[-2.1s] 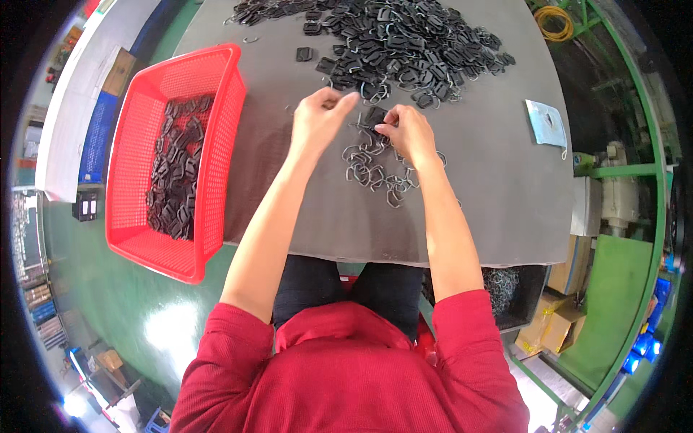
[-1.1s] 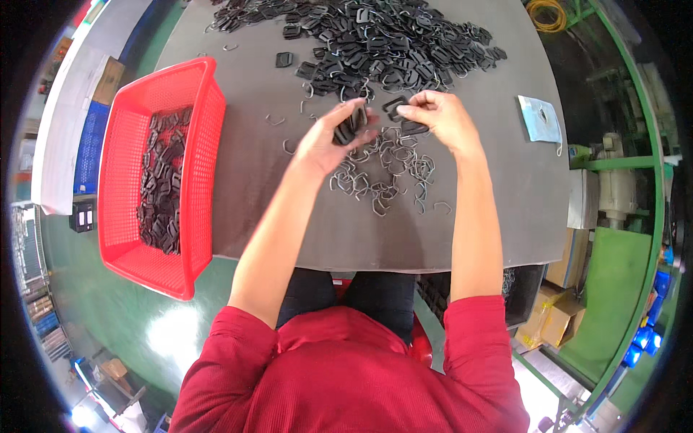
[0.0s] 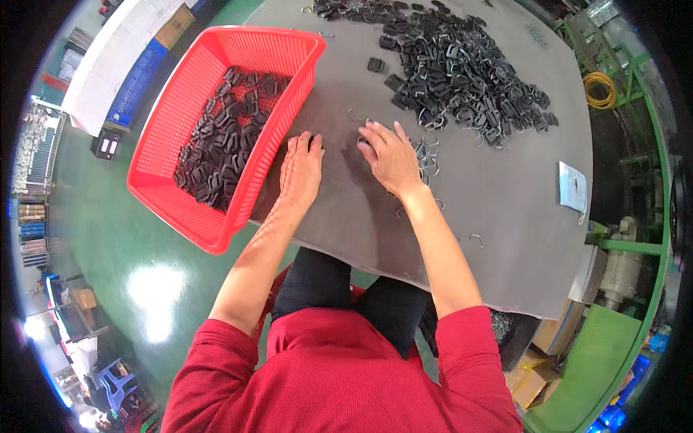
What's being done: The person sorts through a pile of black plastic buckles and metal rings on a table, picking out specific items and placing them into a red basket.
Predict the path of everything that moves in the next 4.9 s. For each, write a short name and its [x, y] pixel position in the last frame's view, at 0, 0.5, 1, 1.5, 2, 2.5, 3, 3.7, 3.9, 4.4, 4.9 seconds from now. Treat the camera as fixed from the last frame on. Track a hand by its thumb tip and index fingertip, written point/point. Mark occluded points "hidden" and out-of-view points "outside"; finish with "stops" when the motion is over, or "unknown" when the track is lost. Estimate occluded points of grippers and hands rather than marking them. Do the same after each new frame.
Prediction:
bunch of metal hooks: [417, 162] [437, 189] [479, 221] [515, 302] hidden hidden hidden hidden hidden hidden hidden
batch of black buckles and hooks: [535, 108] [535, 108] [535, 108] [535, 108] [535, 108] [535, 106] [486, 172] [457, 194] [461, 200] stops
handful of black buckles: hidden hidden hidden hidden hidden hidden hidden [507, 188] [508, 193] [523, 201] [520, 218]
handful of black buckles: hidden hidden hidden hidden hidden hidden hidden hidden [445, 173] [452, 154] [460, 134]
left hand: [314, 151]/[312, 133] [204, 125]/[200, 109] [450, 261]/[459, 204] [513, 307]/[537, 284] [513, 250]/[530, 235] [465, 184]/[479, 180] [468, 215]/[480, 182] [441, 180]/[450, 163] [446, 181]/[450, 168] [483, 169]/[468, 161] [475, 146]/[469, 143]
right hand: [358, 145]/[361, 124] [417, 152]/[431, 134] [496, 230]/[517, 220] [532, 298]/[536, 285] [536, 278]/[546, 270] [544, 94]/[538, 91] [496, 145]/[495, 140] [508, 179]/[512, 173] [512, 189]/[516, 178] [524, 201]/[527, 187] [521, 203]/[518, 198]

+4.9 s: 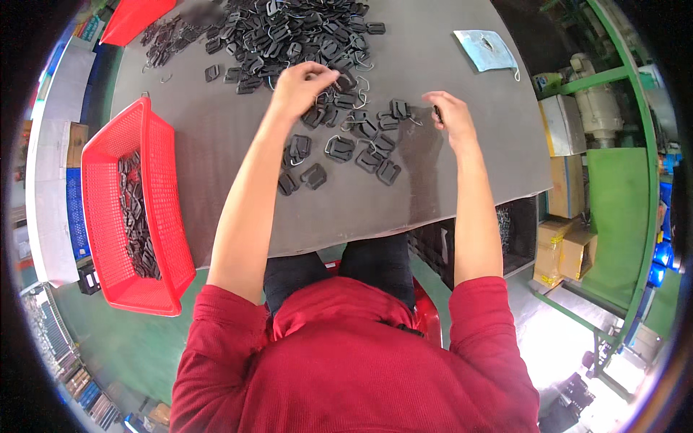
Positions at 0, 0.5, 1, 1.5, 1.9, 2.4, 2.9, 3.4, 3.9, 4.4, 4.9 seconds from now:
handful of black buckles: [437, 111] [414, 95] [417, 97] [391, 113] [345, 104] [351, 104] hidden hidden hidden hidden hidden
handful of black buckles: [312, 77] [314, 91] [317, 105] [267, 119] [266, 112] [230, 121] [125, 233] hidden hidden hidden hidden
handful of black buckles: hidden hidden hidden hidden hidden hidden hidden [258, 148] [254, 123] [284, 150] [246, 183]
handful of black buckles: hidden hidden hidden hidden hidden hidden hidden hidden [341, 97] [331, 125] [341, 145]
left hand: [333, 76]/[329, 78] [366, 131]/[358, 114] [332, 105]/[328, 102] [277, 89]/[279, 90] [261, 105]/[261, 105] [218, 94]/[227, 97] [128, 216]/[129, 220] [248, 153]/[248, 140] [251, 121]/[253, 119] [291, 156]/[278, 144] [254, 161]/[256, 164]
right hand: [427, 95]/[424, 93] [407, 96]/[409, 100] [424, 98]/[422, 99] [385, 119]/[404, 109] [328, 112]/[338, 107] [337, 89]/[338, 91] [235, 130]/[246, 111] [289, 134]/[282, 112] [346, 91]/[350, 90] [335, 131]/[348, 114] [345, 143]/[358, 131]

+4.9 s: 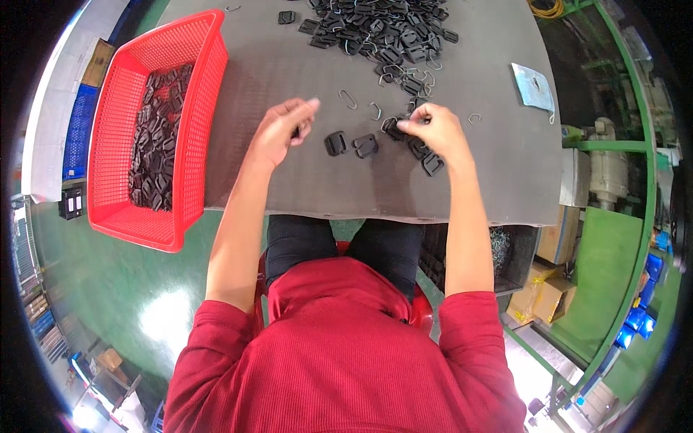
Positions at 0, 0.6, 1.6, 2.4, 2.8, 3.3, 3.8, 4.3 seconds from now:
black plastic buckle: [336, 143] [319, 144] hidden hidden hidden hidden hidden hidden
handful of black buckles: [296, 130] [311, 145] hidden hidden hidden hidden hidden hidden
handful of black buckles: [396, 127] [370, 140] [416, 82] [423, 115] [429, 107] [462, 137] [478, 140] [412, 151]
handful of black buckles: hidden hidden hidden [395, 64] [361, 59] [390, 67] [388, 120] [319, 111]
left hand: [314, 111]/[311, 116] [326, 151]/[313, 138] [368, 67]/[360, 60] [398, 67]/[383, 57] [388, 61]/[373, 65] [393, 64]/[383, 61] [410, 128]/[395, 121] [321, 117]/[305, 107]
right hand: [402, 126]/[415, 119] [371, 154]/[377, 132] [411, 85]/[423, 81] [426, 110]/[434, 101] [437, 109]/[444, 104] [448, 137]/[453, 133] [483, 133]/[481, 136] [399, 151]/[409, 143]

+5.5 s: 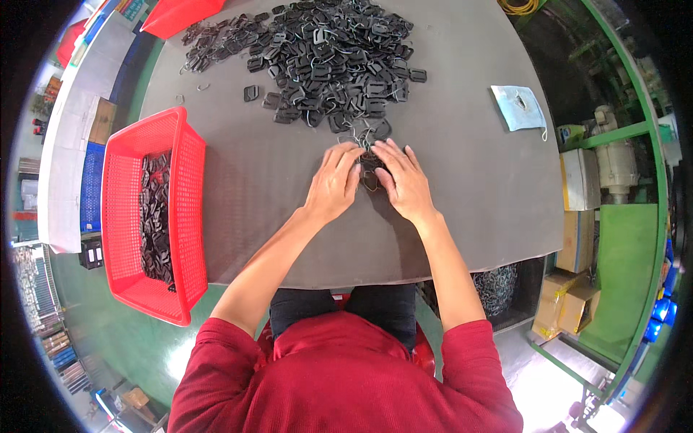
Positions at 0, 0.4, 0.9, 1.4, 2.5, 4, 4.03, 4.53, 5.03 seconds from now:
bunch of metal hooks: [369, 168] [365, 177] [356, 200] stops
handful of black buckles: hidden hidden [359, 162] [310, 179] [320, 168] [305, 180] [304, 181] [307, 186] [316, 203]
small bunch of black buckles: hidden hidden [412, 167] [334, 154] [383, 168] hidden hidden hidden hidden
left hand: [359, 169]/[360, 143] [348, 161]/[353, 149] [357, 170]/[360, 153] [296, 172]/[306, 164] [313, 168]/[317, 160] [295, 165]/[312, 162] [297, 167]/[312, 164] [303, 172]/[316, 163] [300, 180]/[319, 176]
right hand: [378, 167]/[380, 143] [383, 155]/[387, 139] [404, 162]/[411, 151] [340, 158]/[349, 143] [380, 169]/[383, 161] [335, 170]/[337, 158] [337, 172]/[338, 160] [329, 198]/[331, 200] [341, 183]/[351, 173]

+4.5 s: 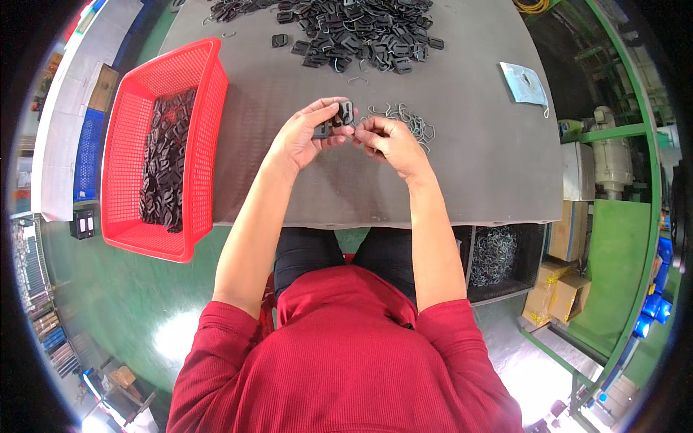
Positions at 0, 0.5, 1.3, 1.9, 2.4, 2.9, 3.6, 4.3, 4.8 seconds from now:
bunch of metal hooks: [409, 122] [409, 122] [336, 129] [501, 204] hidden hidden hidden hidden hidden
handful of black buckles: [335, 119] [339, 141] hidden hidden hidden hidden hidden hidden hidden
batch of black buckles and hooks: hidden hidden hidden hidden [351, 60] [369, 70] [385, 117] stops
handful of black buckles: hidden hidden hidden hidden hidden hidden hidden [364, 51] [306, 75]
handful of black buckles: hidden hidden hidden hidden hidden hidden [460, 87] [402, 43] [423, 70]
left hand: [334, 104]/[344, 100] [326, 117]/[344, 116] [152, 163]/[148, 156] [247, 148]/[248, 130] [286, 57]/[269, 48] [361, 64]/[357, 55] [378, 87]/[370, 69] [372, 60]/[370, 43] [300, 53]/[314, 62]
right hand: [356, 131]/[356, 136] [370, 117]/[377, 112] [335, 143]/[334, 116] [487, 182]/[497, 168] [464, 138]/[478, 124] [371, 69]/[379, 57] [447, 80]/[444, 74] [412, 51]/[405, 38] [419, 60]/[415, 55]

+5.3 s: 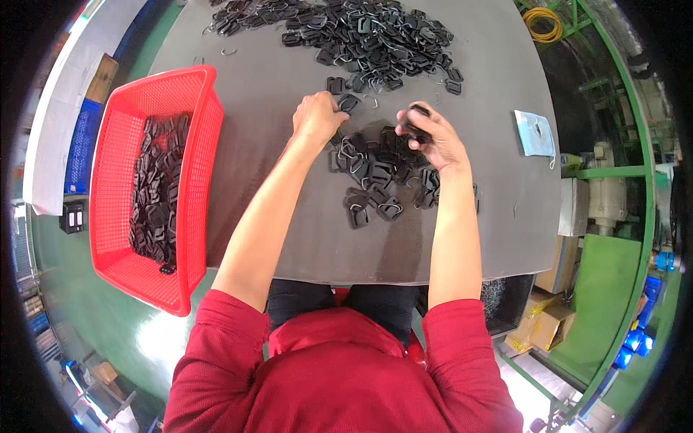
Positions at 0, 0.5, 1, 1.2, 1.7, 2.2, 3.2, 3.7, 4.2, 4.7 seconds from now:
handful of black buckles: [301, 122] [292, 126] [332, 129] [348, 130] [352, 141] hidden hidden hidden hidden hidden
handful of black buckles: [417, 124] [354, 101] [444, 125] [435, 127] [402, 120] [158, 152] hidden hidden hidden hidden
handful of black buckles: hidden hidden hidden hidden hidden hidden [353, 118] [356, 133] [313, 125] [339, 163]
handful of black buckles: hidden hidden hidden hidden hidden hidden [408, 131] [427, 148] [449, 152] [394, 132]
left hand: [345, 116]/[332, 111] [287, 92]/[299, 106] [357, 138]/[348, 122] [360, 129]/[355, 127] [355, 136]/[343, 123] [122, 195]/[126, 185] [377, 120]/[366, 120] [369, 137]/[353, 113] [323, 102]/[328, 110] [341, 163]/[326, 151]
right hand: [413, 109]/[405, 109] [350, 104]/[361, 100] [437, 121]/[442, 118] [433, 124]/[438, 121] [384, 125]/[384, 123] [143, 161]/[155, 140] [401, 131]/[419, 122] [420, 152]/[431, 142] [448, 130]/[442, 124] [392, 139]/[402, 129]

